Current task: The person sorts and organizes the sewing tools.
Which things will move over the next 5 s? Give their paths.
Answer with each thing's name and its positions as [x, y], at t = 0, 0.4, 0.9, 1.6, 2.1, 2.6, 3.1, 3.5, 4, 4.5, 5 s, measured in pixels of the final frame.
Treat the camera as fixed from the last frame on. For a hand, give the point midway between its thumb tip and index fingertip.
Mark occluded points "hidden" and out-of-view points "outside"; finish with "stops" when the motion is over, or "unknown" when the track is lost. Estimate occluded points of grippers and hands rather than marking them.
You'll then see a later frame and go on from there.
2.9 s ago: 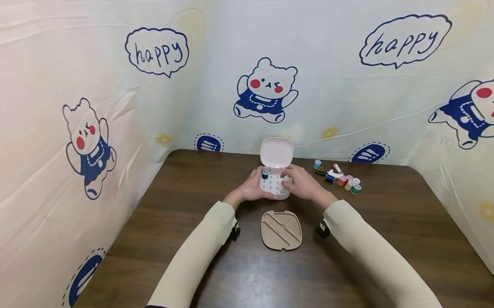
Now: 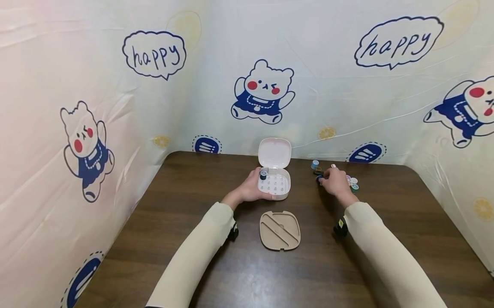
dark blue thread spool: [320, 180] [319, 180] [315, 182] [306, 179] [299, 179] [295, 179] [294, 178] [291, 176] [286, 175] [281, 174] [274, 174]
right hand: [315, 178] [312, 178] [308, 179] [300, 179] [293, 177] [289, 178] [287, 177] [284, 175] [280, 174] [275, 174] [269, 174]

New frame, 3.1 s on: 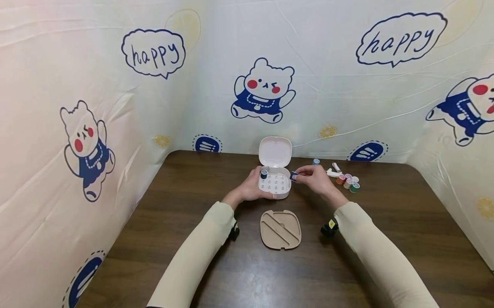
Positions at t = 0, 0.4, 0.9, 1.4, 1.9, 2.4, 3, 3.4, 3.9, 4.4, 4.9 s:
dark blue thread spool: [294, 177] [291, 175] [287, 174] [282, 173] [275, 173] [272, 174] stops
right hand: [287, 176] [285, 174] [280, 173] [275, 173] [269, 173] [266, 175] [265, 174] [264, 175] [264, 175] [267, 176] [269, 176]

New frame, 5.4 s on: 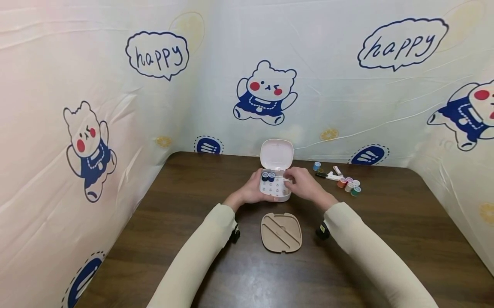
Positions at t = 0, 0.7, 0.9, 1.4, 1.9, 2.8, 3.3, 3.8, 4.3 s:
orange thread spool: [341, 183] [341, 183] [341, 183] [341, 183] [341, 183] [339, 183] [338, 183] [337, 182] [331, 182]
right hand: [277, 180] [281, 182] [282, 183] [289, 183] [303, 181] [328, 182] [328, 183] [328, 181] [324, 180]

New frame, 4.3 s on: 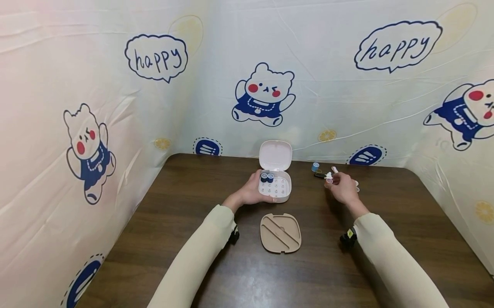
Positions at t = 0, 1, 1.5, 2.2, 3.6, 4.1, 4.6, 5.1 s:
orange thread spool: [330, 182] [323, 183] [311, 180] [300, 178] [279, 177] stops
right hand: [323, 180] [317, 180] [307, 176] [295, 174] [271, 175] [269, 179] stops

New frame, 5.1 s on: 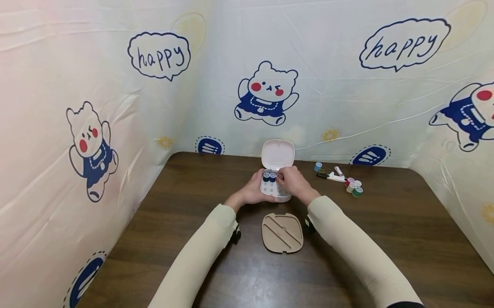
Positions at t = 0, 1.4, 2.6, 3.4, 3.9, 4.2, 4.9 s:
green thread spool: [357, 192] [357, 192] [357, 192] [357, 192] [357, 192] [358, 192] [346, 190]
right hand: [270, 179] [283, 182] [296, 188] [325, 184] [354, 184] [355, 189] [341, 186]

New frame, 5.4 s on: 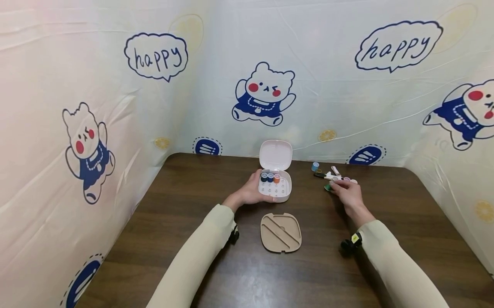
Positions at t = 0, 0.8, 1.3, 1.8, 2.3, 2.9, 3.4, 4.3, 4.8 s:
green thread spool: [328, 187] [306, 181] [294, 180] [285, 178] stops
right hand: [325, 182] [302, 177] [290, 175] [279, 174] [276, 173] [277, 174] [275, 177] [274, 178] [280, 177]

